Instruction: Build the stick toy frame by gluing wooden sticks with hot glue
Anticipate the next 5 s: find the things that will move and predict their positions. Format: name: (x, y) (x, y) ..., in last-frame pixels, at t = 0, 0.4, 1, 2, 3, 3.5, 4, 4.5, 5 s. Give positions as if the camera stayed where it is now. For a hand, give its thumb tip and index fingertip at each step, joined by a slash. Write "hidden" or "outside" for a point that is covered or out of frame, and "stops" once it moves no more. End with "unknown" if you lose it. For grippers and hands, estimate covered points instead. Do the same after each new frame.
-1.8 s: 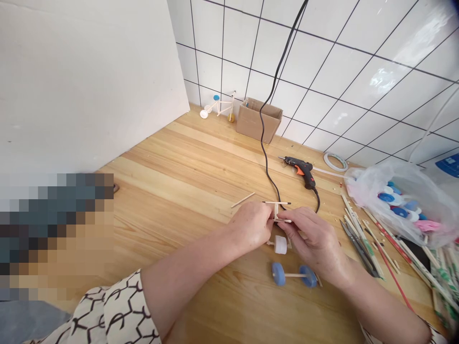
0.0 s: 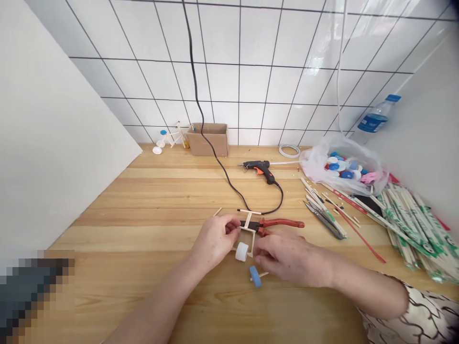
short wooden stick: hidden hidden hidden hidden (275, 243) (276, 247) (283, 223) (281, 224) (251, 221)
left hand: (238, 229)/(243, 229) (239, 229)/(242, 230) (243, 230)/(243, 232) stops

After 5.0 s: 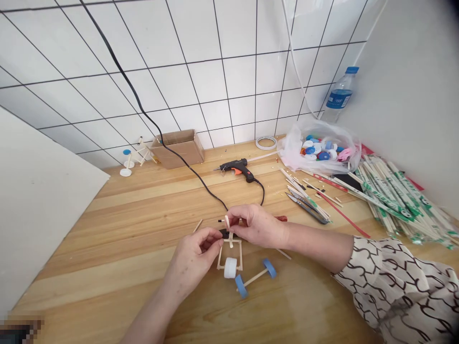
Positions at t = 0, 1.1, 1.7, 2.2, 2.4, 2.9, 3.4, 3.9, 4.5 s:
black hot glue gun: (237, 166) (237, 166) (237, 166) (237, 166) (237, 166) (237, 166) (237, 165) (238, 161) (262, 146)
left hand: (223, 241)/(225, 242) (222, 238)/(223, 238) (220, 232)/(222, 227) (220, 234)/(223, 230) (219, 233)/(224, 230) stops
right hand: (232, 229)/(231, 233) (232, 230)/(227, 237) (228, 229)/(222, 239) (225, 230)/(225, 239) (232, 223)/(226, 229) (250, 185)/(245, 187) (243, 174)/(246, 171) (243, 171)/(243, 169) (261, 162)/(264, 160)

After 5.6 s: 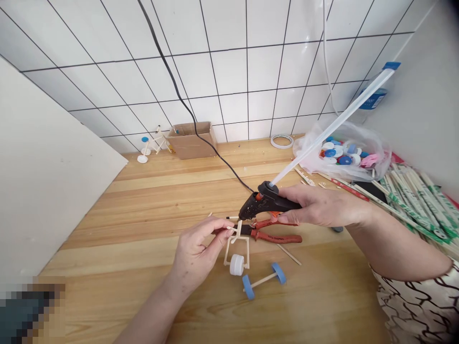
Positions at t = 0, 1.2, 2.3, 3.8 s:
black hot glue gun: (265, 201) (265, 209) (262, 213) (263, 207)
right hand: (278, 222)/(263, 214) (279, 228)/(256, 218) (277, 232)/(256, 222) (273, 226)/(258, 216)

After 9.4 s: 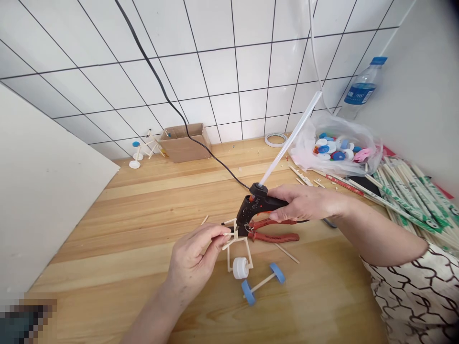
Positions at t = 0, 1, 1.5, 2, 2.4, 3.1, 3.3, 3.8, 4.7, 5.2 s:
short wooden stick: (230, 234) (227, 236) (226, 237) (224, 236) (215, 233) (216, 224) (230, 219) (240, 212) (234, 222) (235, 222)
black hot glue gun: (258, 203) (256, 160) (245, 161) (249, 166) stops
left hand: (224, 234)/(230, 236) (224, 235)/(232, 237) (226, 236)/(233, 242) (224, 236)/(229, 239) (209, 230)/(216, 233) (210, 227)/(216, 226) (214, 227)/(218, 225) (232, 250)/(221, 236) (236, 260)/(231, 258) (235, 260)/(231, 259)
right hand: (270, 223)/(258, 217) (253, 168)/(255, 168) (242, 166)/(244, 165) (259, 222)/(243, 227) (261, 233)/(255, 227) (257, 223)/(251, 219) (230, 220)/(224, 218) (238, 210)/(239, 216) (235, 222)/(235, 231) (236, 222)/(237, 231)

